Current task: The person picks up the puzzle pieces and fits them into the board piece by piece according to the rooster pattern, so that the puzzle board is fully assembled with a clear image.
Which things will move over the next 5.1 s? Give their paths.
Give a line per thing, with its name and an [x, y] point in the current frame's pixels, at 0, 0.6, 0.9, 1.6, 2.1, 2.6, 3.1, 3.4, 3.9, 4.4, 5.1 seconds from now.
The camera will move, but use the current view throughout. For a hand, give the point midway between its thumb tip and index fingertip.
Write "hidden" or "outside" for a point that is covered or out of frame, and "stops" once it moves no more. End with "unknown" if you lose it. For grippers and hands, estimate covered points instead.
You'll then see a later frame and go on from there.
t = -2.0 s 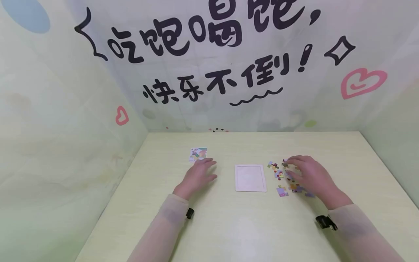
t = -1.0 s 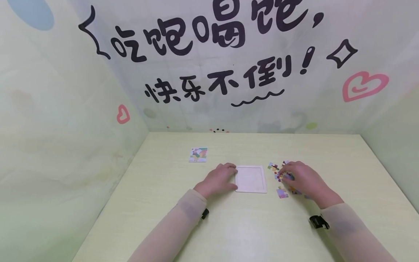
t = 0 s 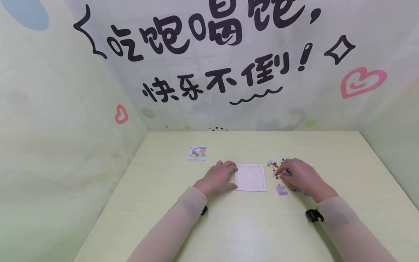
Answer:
corner puzzle piece with rooster head: [277, 175] [276, 174] [274, 173] [268, 172] [263, 172] [256, 173] [249, 172] [246, 172] [243, 171] stops
right hand: [280, 178] [280, 179] [278, 178] [273, 177] [269, 176] [260, 177] [253, 174] [251, 174] [247, 173] stops

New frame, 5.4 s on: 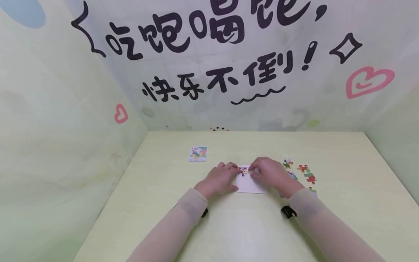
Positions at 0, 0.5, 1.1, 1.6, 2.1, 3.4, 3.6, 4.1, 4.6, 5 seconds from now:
light blue edge puzzle piece: [293, 176] [293, 176] [293, 176] [293, 176] [293, 176] [291, 176] [290, 175] [288, 175] [283, 173] [278, 172]
right hand: [252, 173] [263, 175] [280, 174] [287, 175] [292, 177] [291, 180] [291, 179] [292, 178] [286, 176] [281, 175]

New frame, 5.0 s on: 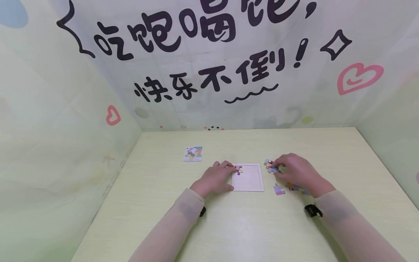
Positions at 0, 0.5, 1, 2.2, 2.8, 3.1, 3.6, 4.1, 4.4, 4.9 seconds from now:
light blue edge puzzle piece: [273, 170] [264, 169] [256, 170] [248, 169] stops
right hand: [276, 173] [267, 172] [259, 172] [250, 172] stops

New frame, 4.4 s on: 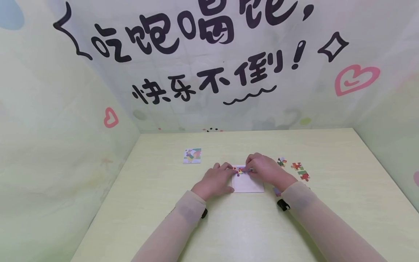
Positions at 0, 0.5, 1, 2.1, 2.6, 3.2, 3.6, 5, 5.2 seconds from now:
right hand: [248, 175] [248, 174] [253, 175] [268, 175] [280, 176] [294, 175] [302, 177] [306, 179] [306, 180]

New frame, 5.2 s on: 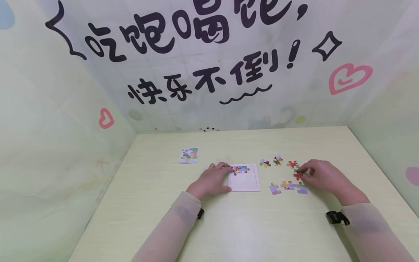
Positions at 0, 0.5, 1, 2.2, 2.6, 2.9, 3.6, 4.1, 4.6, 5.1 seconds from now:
red and green corner puzzle piece: [299, 174] [296, 173] [287, 171] [264, 171] [257, 171] [254, 170] [252, 170] stops
right hand: [302, 177] [300, 176] [290, 175] [267, 175] [259, 174] [258, 174] [254, 173] stops

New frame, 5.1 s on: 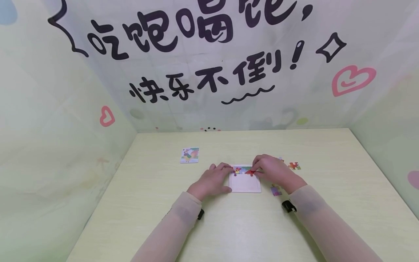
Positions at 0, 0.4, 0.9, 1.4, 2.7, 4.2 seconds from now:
right hand: [254, 175] [252, 174] [251, 176] [252, 176] [254, 175] [272, 168]

